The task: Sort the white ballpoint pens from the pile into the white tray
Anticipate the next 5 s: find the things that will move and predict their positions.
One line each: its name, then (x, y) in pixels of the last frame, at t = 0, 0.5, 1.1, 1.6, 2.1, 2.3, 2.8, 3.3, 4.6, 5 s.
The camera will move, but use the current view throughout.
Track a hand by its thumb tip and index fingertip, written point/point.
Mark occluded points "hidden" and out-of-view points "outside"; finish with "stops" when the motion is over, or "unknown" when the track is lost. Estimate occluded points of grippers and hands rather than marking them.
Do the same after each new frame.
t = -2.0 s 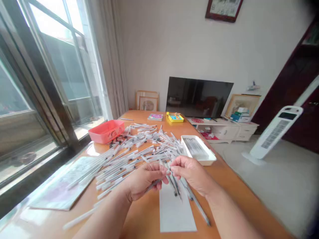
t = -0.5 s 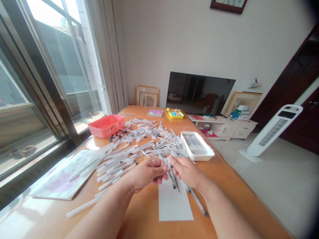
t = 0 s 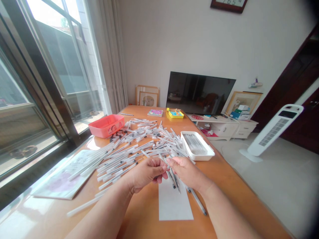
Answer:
white ballpoint pen: (164, 170) (165, 169) (165, 169) (167, 166) (168, 165) (169, 164) (170, 165) (169, 164) (186, 155) (189, 152)
left hand: (170, 166)/(167, 174) (171, 168)/(167, 172) (171, 167)/(167, 172) (168, 166)/(166, 176) (171, 166)/(167, 171) (167, 163)/(167, 175) (171, 168)/(165, 172) (170, 165)/(166, 172) (167, 164)/(169, 163) (174, 168)/(173, 165)
right hand: (169, 159)/(175, 171) (169, 160)/(175, 171) (169, 161)/(175, 170) (174, 156)/(180, 165) (175, 155)/(179, 164) (175, 154)/(180, 163) (175, 153)/(178, 162) (175, 152)/(174, 161) (198, 142)/(197, 149) (202, 141)/(201, 149)

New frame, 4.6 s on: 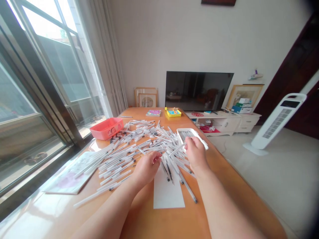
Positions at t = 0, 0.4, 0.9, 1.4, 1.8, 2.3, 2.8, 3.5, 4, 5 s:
white ballpoint pen: (176, 150) (179, 147) (181, 146) (176, 147) (175, 147) (170, 148) (165, 149) (156, 155) (155, 155) (168, 141)
left hand: (160, 159)/(162, 158) (167, 163)/(166, 161) (171, 164)/(170, 161) (162, 156)/(164, 152) (160, 154)/(162, 149) (152, 151)/(152, 150) (150, 151)/(152, 150) (148, 146)/(149, 144) (147, 146)/(148, 144) (158, 151)/(158, 154)
right hand: (187, 137)/(187, 144) (191, 136)/(191, 144) (194, 135)/(192, 142) (190, 135)/(188, 141) (189, 136)/(187, 141) (179, 138)/(178, 141) (171, 143)/(172, 145) (157, 158)/(156, 158) (156, 159)/(154, 158) (162, 148)/(160, 148)

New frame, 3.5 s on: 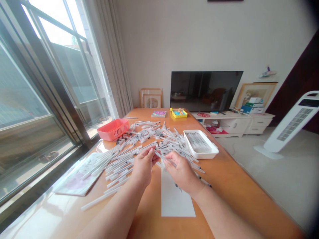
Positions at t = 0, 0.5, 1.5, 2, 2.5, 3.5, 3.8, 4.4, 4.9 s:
white ballpoint pen: (163, 158) (163, 159) (176, 144) (198, 129) (198, 138) hidden hidden hidden hidden
left hand: (156, 148)/(156, 147) (155, 149)/(155, 147) (166, 155)/(166, 157) (158, 149)/(158, 151) (156, 147)/(155, 150) (145, 144)/(144, 145) (147, 144)/(145, 145) (186, 191)/(181, 187) (175, 185)/(173, 189)
right hand: (165, 162)/(164, 161) (164, 163)/(162, 162) (170, 151)/(168, 151) (197, 135)/(197, 136) (198, 141)/(201, 140) (189, 145)/(188, 147) (182, 158)/(180, 160) (187, 159)/(185, 161) (187, 161)/(186, 164)

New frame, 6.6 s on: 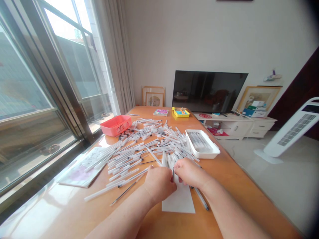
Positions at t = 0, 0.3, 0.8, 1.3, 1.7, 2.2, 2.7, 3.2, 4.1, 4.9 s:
white ballpoint pen barrel: hidden hidden hidden hidden hidden (127, 164) (133, 144) (140, 148) (150, 152) (160, 163)
thin black ink refill: hidden hidden hidden hidden hidden (172, 159) (175, 154) (174, 144) (175, 143) (167, 154)
left hand: (172, 184)/(171, 187) (174, 188)/(171, 189) (162, 160)/(159, 165) (137, 141)/(135, 147) (133, 166)/(133, 167) (134, 171)/(132, 172) (139, 146)/(139, 144) (142, 146)/(138, 145) (154, 152)/(153, 151) (164, 161)/(165, 162)
right hand: (178, 173)/(178, 178) (176, 174)/(175, 176) (177, 175)/(173, 169) (174, 179)/(170, 166) (174, 177)/(171, 167) (178, 169)/(176, 166) (178, 145)/(179, 146) (184, 141)/(186, 141) (188, 139)/(191, 137) (170, 148)/(167, 144)

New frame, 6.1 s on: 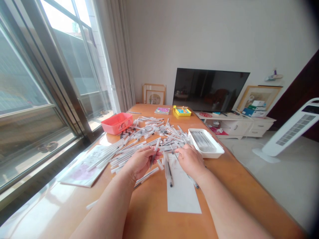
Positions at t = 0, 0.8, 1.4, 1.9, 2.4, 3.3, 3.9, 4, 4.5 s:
white ballpoint pen barrel: (156, 151) (152, 151) (155, 159) (161, 163) (162, 163) (167, 162) (168, 160) stops
left hand: (158, 151)/(158, 150) (155, 149)/(156, 149) (161, 152)/(162, 155) (171, 159)/(168, 165) stops
right hand: (181, 154)/(175, 153) (172, 155)/(173, 157) (174, 152)/(175, 151) (180, 156)/(180, 153) (179, 158)/(179, 155) (176, 156)/(181, 164) (175, 153)/(181, 164) stops

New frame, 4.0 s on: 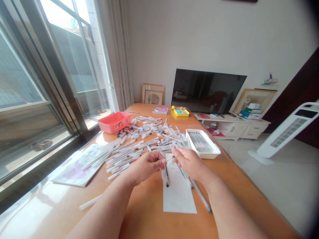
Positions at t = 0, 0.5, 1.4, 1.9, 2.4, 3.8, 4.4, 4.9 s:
white ballpoint pen barrel: (165, 159) (166, 160) (167, 159) (168, 159) (170, 158) (172, 155) (179, 154) (182, 150)
left hand: (169, 161)/(165, 166) (169, 161)/(165, 167) (172, 165)/(166, 166) (171, 164)/(166, 167) (171, 161)/(168, 168) (149, 148)/(148, 152) (119, 173)/(123, 173) (123, 173)/(124, 174)
right hand: (174, 151)/(177, 162) (174, 152)/(178, 162) (173, 152)/(179, 161) (177, 149)/(182, 158) (179, 147)/(183, 157) (181, 142)/(179, 150) (188, 139)/(185, 146) (190, 138)/(187, 145)

